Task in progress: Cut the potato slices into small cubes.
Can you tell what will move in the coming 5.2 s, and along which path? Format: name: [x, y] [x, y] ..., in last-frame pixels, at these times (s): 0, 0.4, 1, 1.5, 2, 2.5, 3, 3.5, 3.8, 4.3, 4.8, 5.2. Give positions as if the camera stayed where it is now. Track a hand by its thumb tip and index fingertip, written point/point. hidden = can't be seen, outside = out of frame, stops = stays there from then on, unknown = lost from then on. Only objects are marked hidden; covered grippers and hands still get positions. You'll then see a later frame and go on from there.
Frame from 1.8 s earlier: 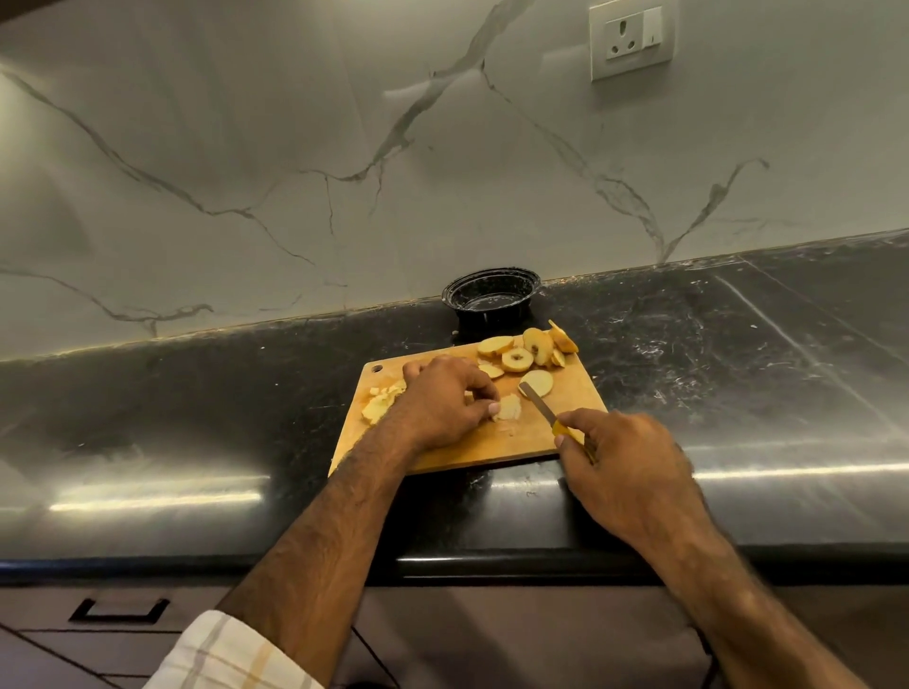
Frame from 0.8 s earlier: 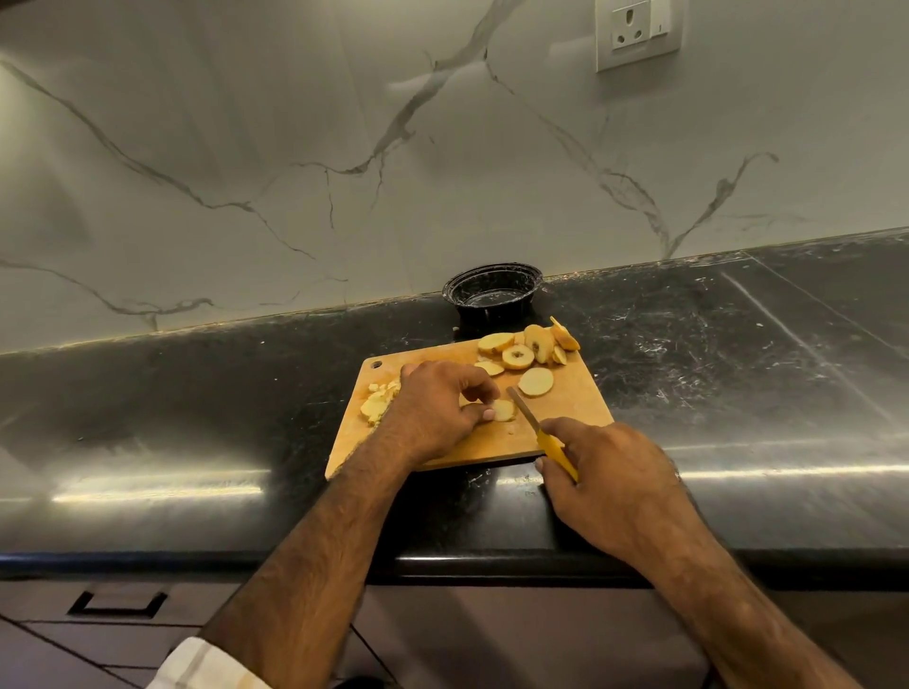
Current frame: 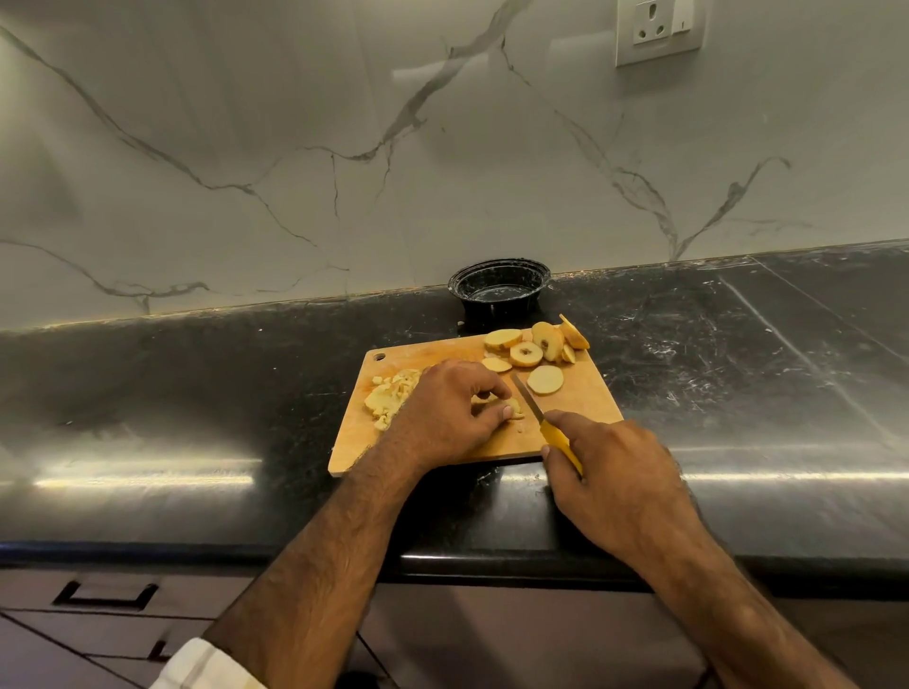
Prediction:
yellow-handled knife: [545, 423] [524, 435] [536, 438] [514, 426] [534, 453] [505, 430] [536, 444] [490, 434] [480, 410] [502, 409] [514, 409] [519, 414]
potato slice in strips: [507, 408] [502, 410] [507, 411] [509, 409] [503, 414] [507, 407] [505, 410] [468, 412] [452, 414] stops
left hand: [513, 405]/[512, 393] [511, 406]/[513, 404] [501, 405]/[504, 405] [501, 406]/[504, 404] [498, 404]/[502, 399] [495, 406]/[490, 411] [495, 405]/[493, 406] [447, 370]/[444, 375] [438, 364]/[434, 367] [454, 399]/[483, 379] [481, 405]/[492, 389] [473, 396]/[473, 375]
right hand: [539, 434]/[538, 395] [517, 437]/[515, 408] [531, 446]/[529, 415] [513, 448]/[511, 433] [533, 459]/[532, 446] [501, 450]/[501, 433] [541, 457]/[536, 436] [485, 444]/[488, 420] [472, 416]/[476, 387] [511, 410]/[505, 392] [522, 410]/[516, 390] [524, 411]/[520, 393]

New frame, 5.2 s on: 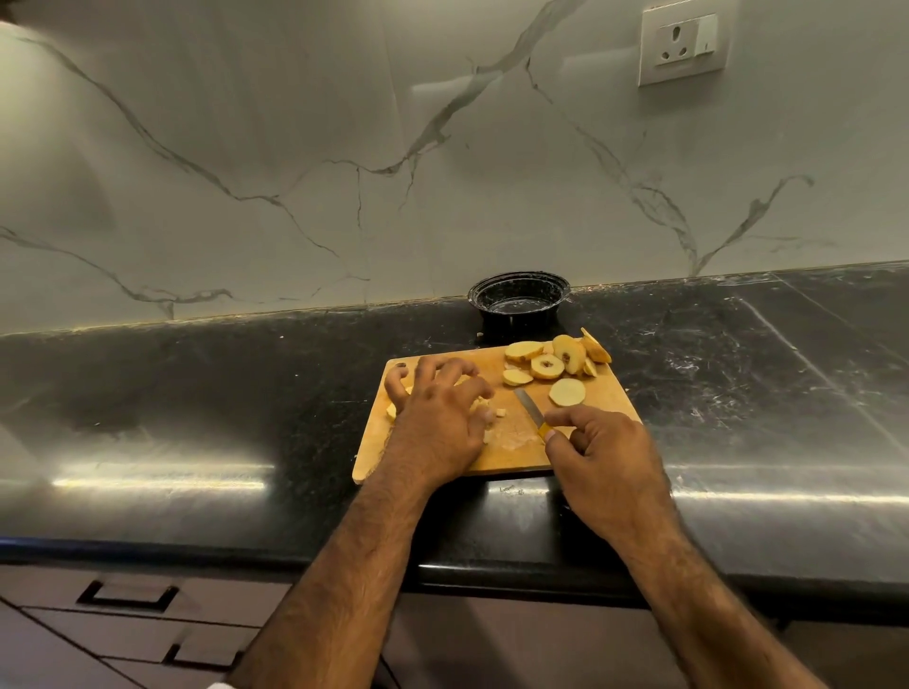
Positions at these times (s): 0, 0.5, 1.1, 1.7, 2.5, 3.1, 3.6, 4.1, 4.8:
yellow-handled knife: [544, 426] [560, 424] [550, 424] [545, 418] [531, 409] [549, 421] [548, 422] [540, 429] [542, 430]
round potato slice: [517, 376] [517, 376] [517, 376] [510, 377] [499, 350] [508, 406] [524, 406] stops
left hand: [497, 407]/[496, 387] [503, 406]/[495, 371] [518, 378]/[510, 363] [505, 361]/[507, 369] [491, 342]/[489, 333] [506, 407]/[510, 394] [527, 400]/[528, 392] [528, 404]/[532, 397] [516, 405]/[527, 398]
right hand: [549, 424]/[544, 405] [569, 427]/[561, 408] [542, 439]/[538, 410] [543, 430]/[541, 397] [532, 413]/[531, 390] [539, 427]/[550, 395] [540, 433]/[549, 393] [534, 430]/[533, 397] [534, 436]/[536, 400]

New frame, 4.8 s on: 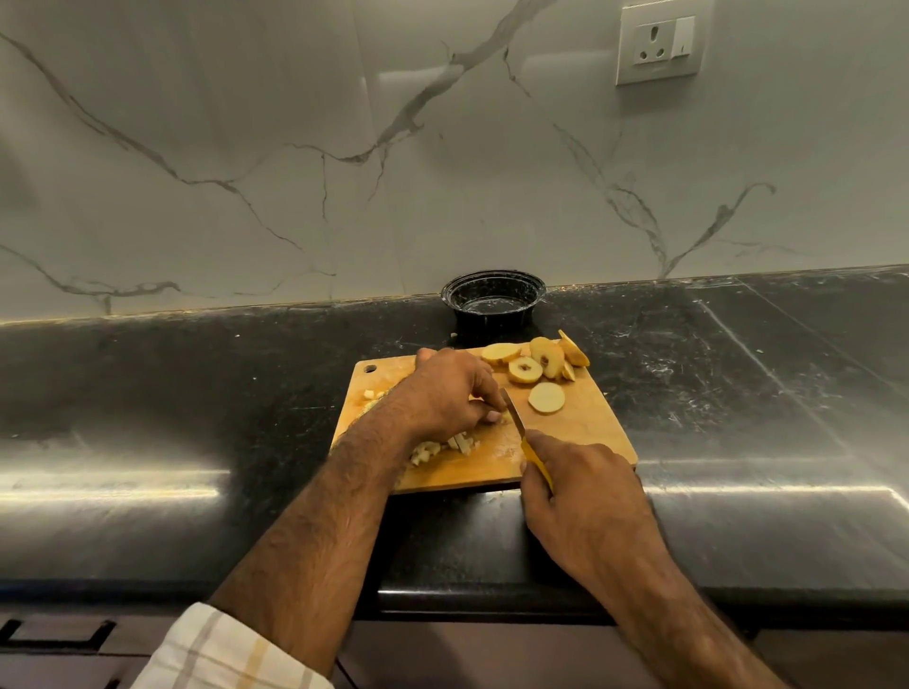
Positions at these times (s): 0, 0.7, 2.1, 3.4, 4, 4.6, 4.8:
yellow-handled knife: [525, 440] [523, 434] [505, 442] [551, 434] [549, 434] [547, 433] [540, 438]
left hand: [495, 411]/[506, 403] [494, 412]/[500, 407] [490, 406]/[495, 401] [512, 403]/[500, 393] [504, 407]/[514, 396] [506, 406]/[500, 385] [496, 406]/[498, 393]
right hand: [518, 447]/[518, 407] [516, 442]/[517, 407] [502, 445]/[500, 426] [551, 436]/[547, 405] [545, 438]/[544, 403] [543, 443]/[543, 409] [539, 452]/[535, 416]

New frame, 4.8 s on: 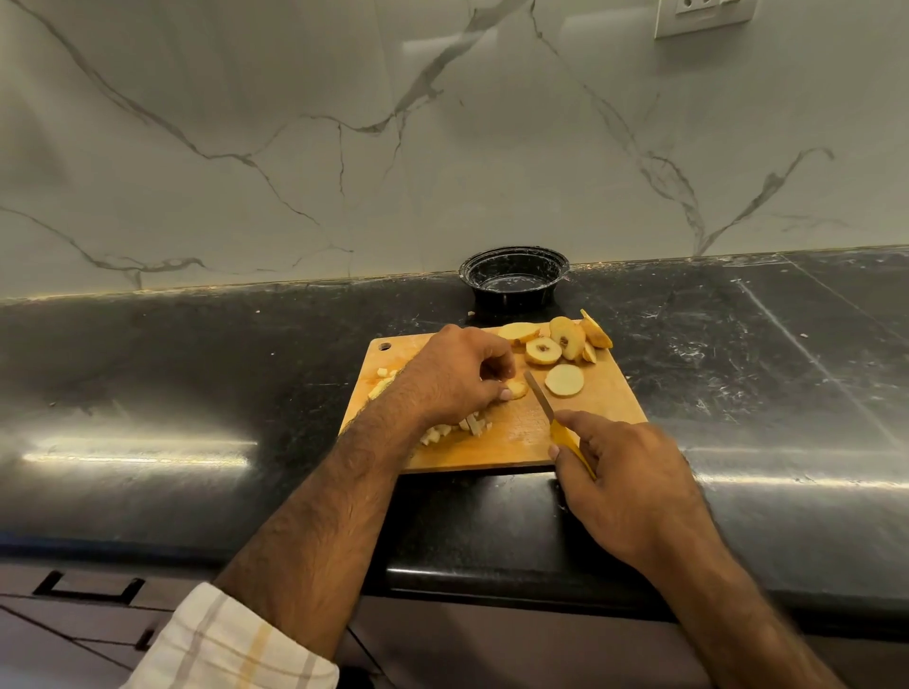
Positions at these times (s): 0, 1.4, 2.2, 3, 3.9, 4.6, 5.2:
yellow-handled knife: [554, 422] [531, 416] [522, 415] [513, 409] [513, 419] [530, 425] [516, 410]
round potato slice: [516, 388] [517, 393] [510, 394] [511, 390] [512, 392] [510, 392] [469, 390]
left hand: [510, 388]/[513, 374] [517, 388]/[516, 387] [507, 389]/[509, 387] [501, 391]/[503, 386] [497, 390]/[496, 384] [494, 385]/[490, 385] [460, 338]/[457, 340]
right hand: [553, 437]/[550, 399] [536, 439]/[527, 420] [517, 425]/[514, 392] [512, 422]/[506, 404] [507, 431]/[508, 405] [539, 431]/[534, 428] [519, 416]/[513, 390]

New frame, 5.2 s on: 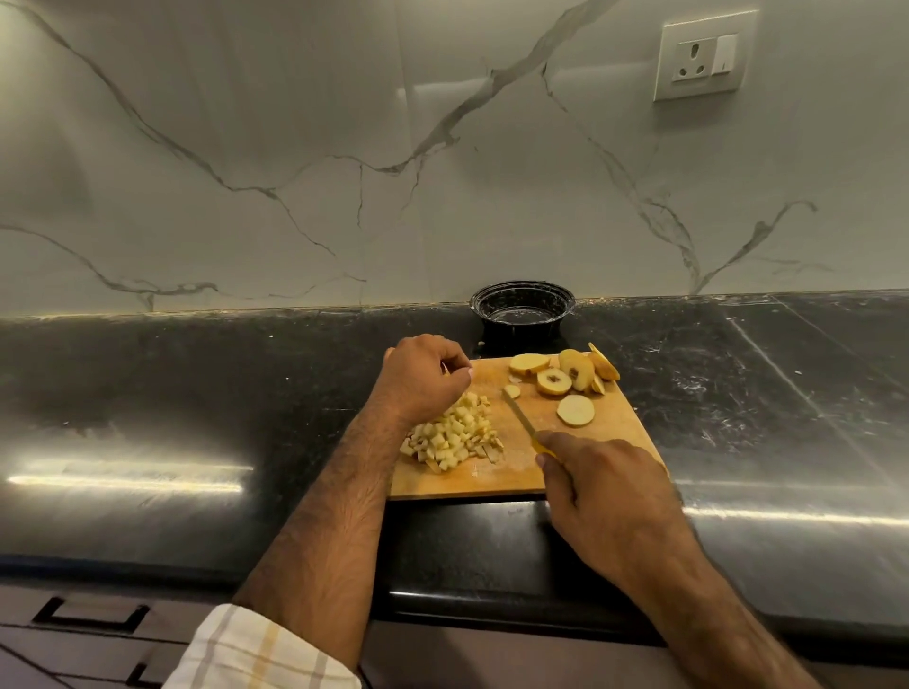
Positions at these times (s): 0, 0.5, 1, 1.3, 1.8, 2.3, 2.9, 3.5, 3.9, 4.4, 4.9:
yellow-handled knife: [535, 438] [515, 435] [549, 437] [558, 420] [544, 434] [546, 433] [556, 443] [556, 441] [553, 440] [551, 446] [561, 460]
small potato slice: [511, 391] [511, 391] [511, 391] [511, 391] [511, 391] [511, 391] [518, 386] [518, 405] [527, 416] stops
left hand: [476, 367]/[473, 369] [484, 370]/[477, 371] [505, 396]/[519, 390] [494, 388]/[520, 385] [470, 365]/[487, 367] [469, 359]/[481, 357] [514, 377]/[516, 370] [523, 393]/[522, 390] [521, 411]/[528, 406] [531, 408]/[527, 405] [519, 407]/[521, 405]
right hand: [539, 443]/[532, 418] [512, 436]/[508, 412] [562, 439]/[553, 428] [587, 419]/[574, 425] [553, 434]/[544, 423] [553, 439]/[547, 419] [555, 454]/[561, 441] [552, 449]/[554, 424] [553, 446]/[552, 418] [551, 452]/[540, 436] [562, 465]/[556, 451]

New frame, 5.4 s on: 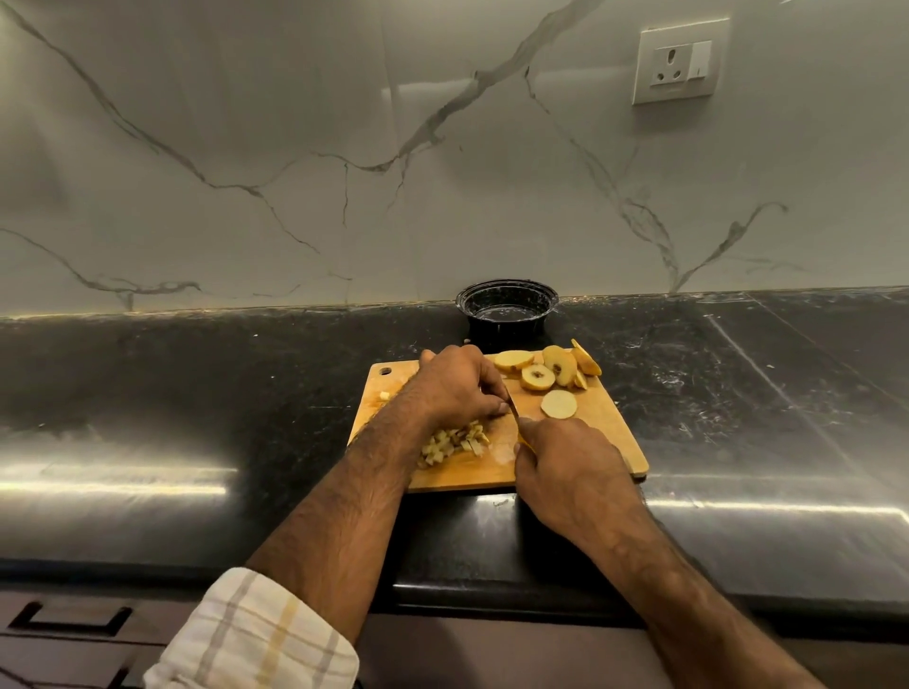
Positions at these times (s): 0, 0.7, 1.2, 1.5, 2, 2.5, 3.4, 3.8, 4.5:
yellow-handled knife: [521, 432] [545, 434] [555, 413] [567, 413] [572, 423] [566, 427] stops
small potato slice: [508, 411] [511, 411] [517, 407] [514, 407] [515, 405] [509, 410] [512, 412] [523, 421] [520, 426]
left hand: [505, 402]/[505, 400] [505, 407]/[508, 406] [528, 402]/[529, 362] [524, 386]/[525, 374] [514, 406]/[502, 402] [502, 395]/[500, 395] [512, 394]/[507, 394] [524, 425]/[517, 420] [519, 427]/[513, 420]
right hand: [517, 434]/[513, 426] [550, 431]/[547, 411] [578, 420]/[557, 420] [589, 420]/[569, 422] [588, 421]/[578, 409] [579, 423]/[569, 411] stops

